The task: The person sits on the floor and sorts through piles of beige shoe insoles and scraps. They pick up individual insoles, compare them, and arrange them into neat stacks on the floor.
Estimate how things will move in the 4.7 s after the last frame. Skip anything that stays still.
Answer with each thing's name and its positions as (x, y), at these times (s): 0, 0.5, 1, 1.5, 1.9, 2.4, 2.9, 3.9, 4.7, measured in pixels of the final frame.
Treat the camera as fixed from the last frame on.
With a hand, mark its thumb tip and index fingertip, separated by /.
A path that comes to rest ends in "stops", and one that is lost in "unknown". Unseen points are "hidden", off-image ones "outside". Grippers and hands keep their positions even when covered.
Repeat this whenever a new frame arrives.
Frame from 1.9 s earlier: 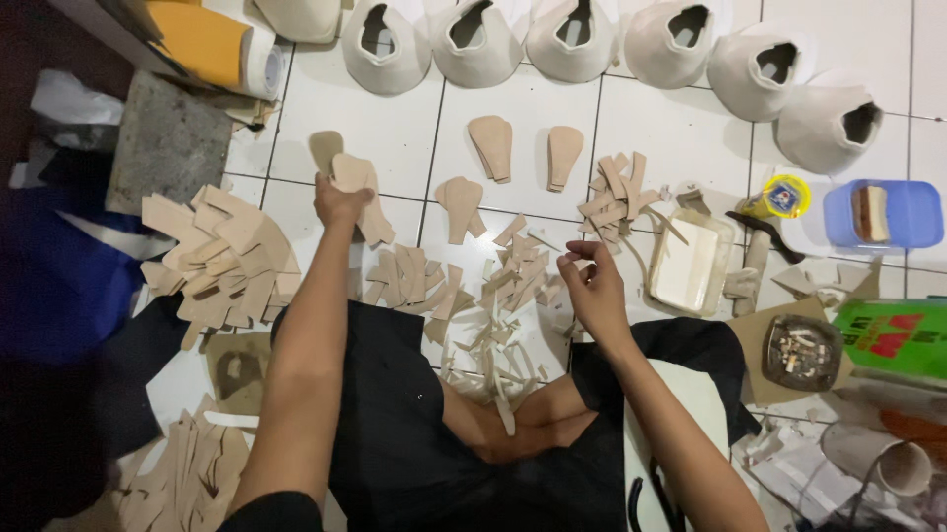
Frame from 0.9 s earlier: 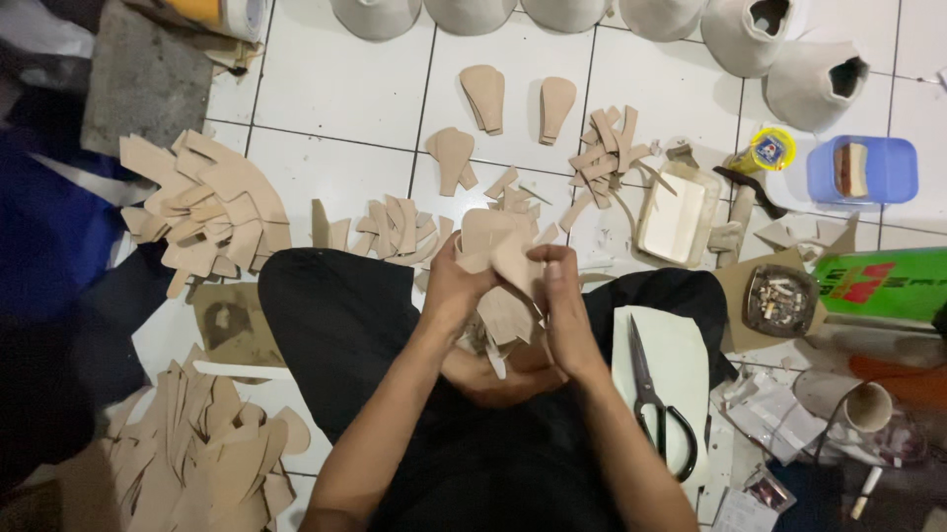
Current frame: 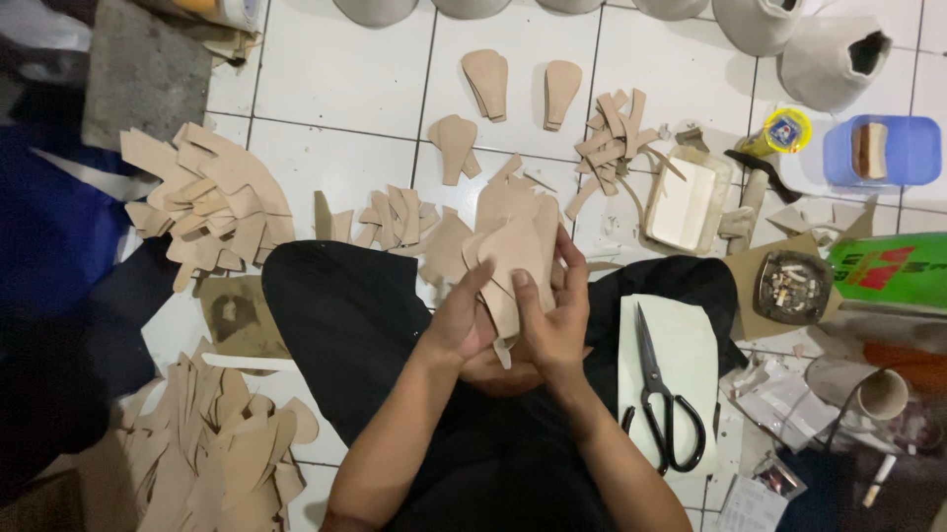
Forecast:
bunch of beige insole pieces: (500, 251) (473, 232) (457, 230) (402, 226) (407, 209) (418, 205) (357, 214) (368, 205) (369, 205)
beige teardrop insole piece: hidden hidden (491, 258) (486, 161) (497, 86) stops
beige teardrop insole piece: hidden hidden hidden hidden hidden (458, 216) (535, 160) (554, 87) (554, 87)
beige teardrop insole piece: hidden hidden hidden hidden hidden hidden hidden (476, 167) (436, 130)
left hand: (491, 246)/(520, 245) (482, 228)/(490, 217) (466, 221)/(504, 215) (406, 220)/(425, 217) (396, 222)/(435, 191) (435, 214)/(445, 184) (343, 219)/(369, 193) (366, 214)/(368, 191) (362, 213)/(371, 193)
right hand: (523, 274)/(564, 228) (519, 277)/(536, 240) (498, 267)/(515, 245) (503, 165)/(507, 150) (514, 111)/(524, 92) (466, 205)/(479, 179) (544, 162)/(558, 144) (487, 187)/(493, 172) (450, 146)/(454, 132)

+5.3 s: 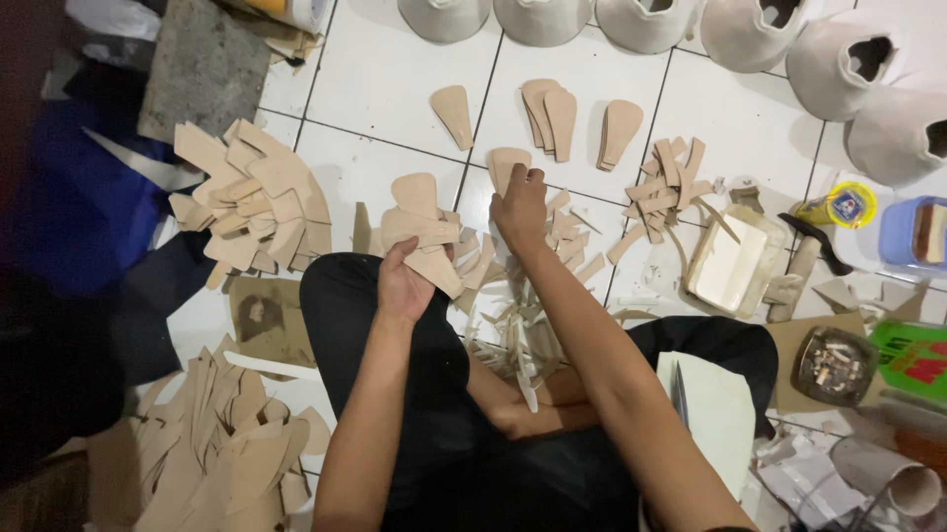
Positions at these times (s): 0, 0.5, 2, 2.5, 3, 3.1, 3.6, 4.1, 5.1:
bunch of beige insole pieces: (420, 229) (460, 241) (451, 232) (438, 229) (437, 244) (435, 244) (447, 227) (446, 219) (432, 214)
beige teardrop insole piece: hidden hidden (483, 226) (481, 186) (478, 183) stops
beige teardrop insole piece: hidden hidden hidden (447, 201) (471, 193) (475, 186) (455, 128) stops
left hand: (415, 236)/(429, 216) (459, 254)/(459, 229) (468, 248)/(450, 222) (460, 244)/(445, 221) (448, 240)/(440, 230) (444, 234)/(440, 225) (459, 251)/(446, 212) (461, 236)/(450, 220) (443, 231)/(441, 218)
right hand: (499, 198)/(518, 173) (508, 185)/(521, 179) (498, 254)/(499, 238) (490, 209)/(492, 198) (464, 217)/(473, 213) (472, 200)/(484, 196) (482, 183)/(484, 166) (486, 247)/(484, 238) (483, 187)/(482, 177)

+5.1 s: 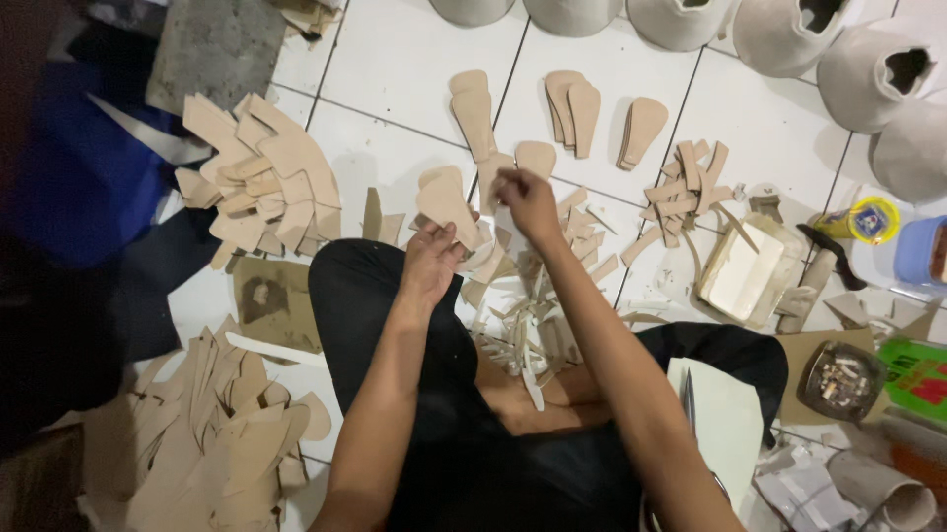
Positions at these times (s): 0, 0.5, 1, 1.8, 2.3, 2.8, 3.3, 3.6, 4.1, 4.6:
bunch of beige insole pieces: (447, 207) (456, 204) (449, 204) (488, 188) (500, 179) stops
beige teardrop insole piece: hidden (466, 207) (513, 183) (536, 175) (536, 168) stops
bundle of curved beige strips: (684, 188) (684, 188) (684, 188) (684, 188) (684, 188) (684, 188) (684, 188) (692, 178) (668, 218) (653, 222)
left hand: (457, 225)/(456, 211) (456, 219)/(457, 210) (453, 223)/(461, 210) (480, 209)/(473, 203) (510, 196)/(486, 177) (476, 185)/(458, 170) (519, 217)/(518, 259) (505, 229)/(519, 245) (545, 241)/(553, 249) (642, 201)/(625, 211)
right hand: (500, 182)/(499, 172) (487, 241)/(489, 232) (523, 212)/(526, 206) (519, 221)/(520, 221) (534, 182)/(560, 177) (585, 175)/(596, 173) (727, 187)/(743, 181) (665, 168)/(707, 143) (660, 206)/(687, 170) (652, 217)/(683, 204)

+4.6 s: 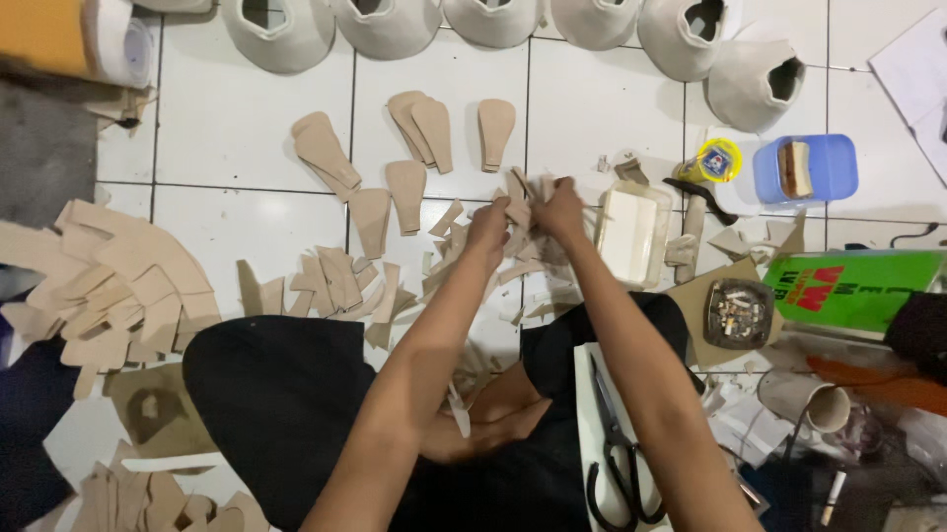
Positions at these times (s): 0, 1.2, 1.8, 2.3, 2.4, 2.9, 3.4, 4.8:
bundle of curved beige strips: (528, 211) (620, 280) (587, 322) (579, 384) (583, 388) (607, 363) (482, 239) (351, 293)
pile of small beige scraps: (448, 248) (448, 248) (448, 248) (454, 293) (458, 293) (467, 372) (446, 361) (446, 361)
left hand: (510, 194)/(504, 207) (533, 268)/(537, 254) (480, 372)/(476, 347) (496, 251)/(477, 212) (494, 249)/(477, 214) (492, 313)/(477, 282) (497, 229)/(506, 211) (337, 250)/(345, 254)
right hand: (529, 205)/(556, 185) (612, 262)/(608, 241) (586, 300)/(582, 287) (579, 359)/(575, 342) (582, 368)/(580, 347) (605, 341)/(606, 324) (494, 220)/(489, 195) (480, 342)/(486, 337)

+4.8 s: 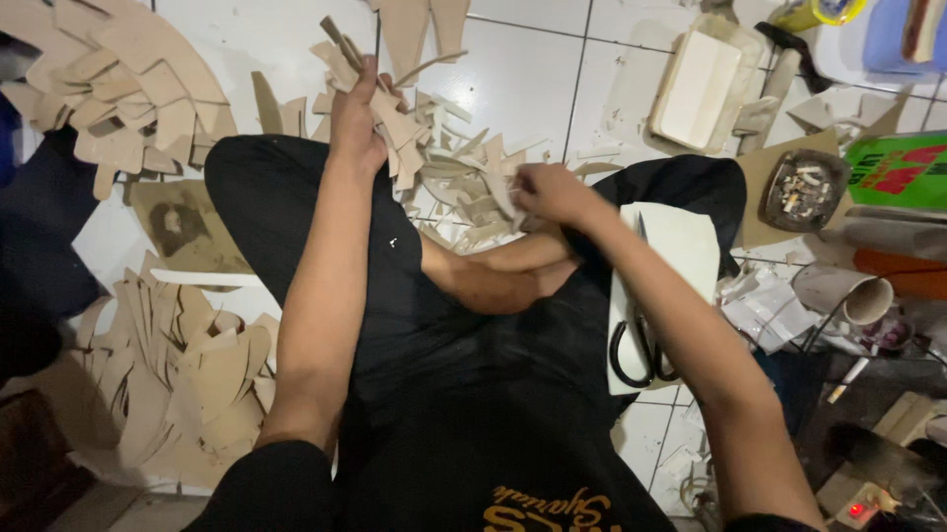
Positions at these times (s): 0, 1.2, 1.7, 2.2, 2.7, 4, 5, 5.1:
short curved beige strip: (500, 192) (531, 66) stops
short curved beige strip: hidden hidden hidden hidden hidden (467, 176) (552, 71) (553, 64)
right hand: (516, 196)/(522, 192) (477, 231)/(475, 228) (522, 181)/(516, 180) (499, 265)/(488, 244) (443, 222)/(436, 217) (473, 181)/(484, 182) (562, 101)/(557, 95) (560, 88)/(562, 86)

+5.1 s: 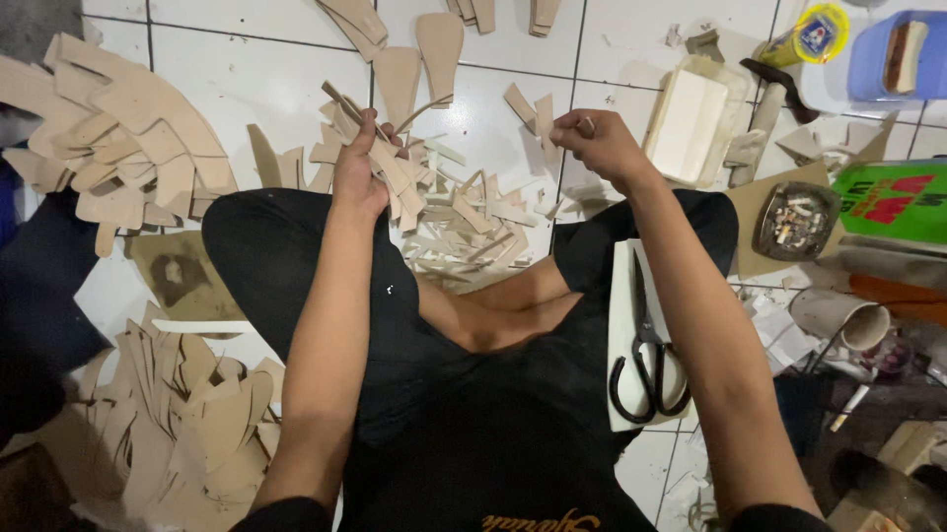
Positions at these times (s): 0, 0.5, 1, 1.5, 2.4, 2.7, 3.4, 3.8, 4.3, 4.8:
bundle of curved beige strips: (389, 157) (391, 156) (403, 159) (410, 159) (410, 160) (411, 158) (404, 148) (407, 148) (420, 152) (416, 148)
short curved beige strip: (519, 103) (519, 103) (519, 103) (519, 103) (519, 103) (519, 103) (503, 94) (499, 93) (521, 101) (521, 101)
short curved beige strip: (545, 121) (543, 102) (534, 95) (557, 89) (552, 73) (540, 69) stops
left hand: (370, 114)/(375, 113) (374, 112)/(376, 112) (407, 115)/(407, 117) (408, 114)/(411, 117) (416, 120)/(416, 123) (434, 129)/(427, 135) (418, 116)/(419, 118) (429, 119)/(433, 122) (451, 123)/(444, 135) (437, 110)/(430, 129)
right hand: (552, 133)/(555, 129) (555, 107)/(551, 108) (535, 88)/(541, 91) (571, 83)/(566, 72) (565, 87)/(576, 83) (548, 78)/(562, 63) (504, 93)/(505, 77) (498, 120)/(506, 79) (466, 139)/(469, 139) (506, 127)/(510, 121)

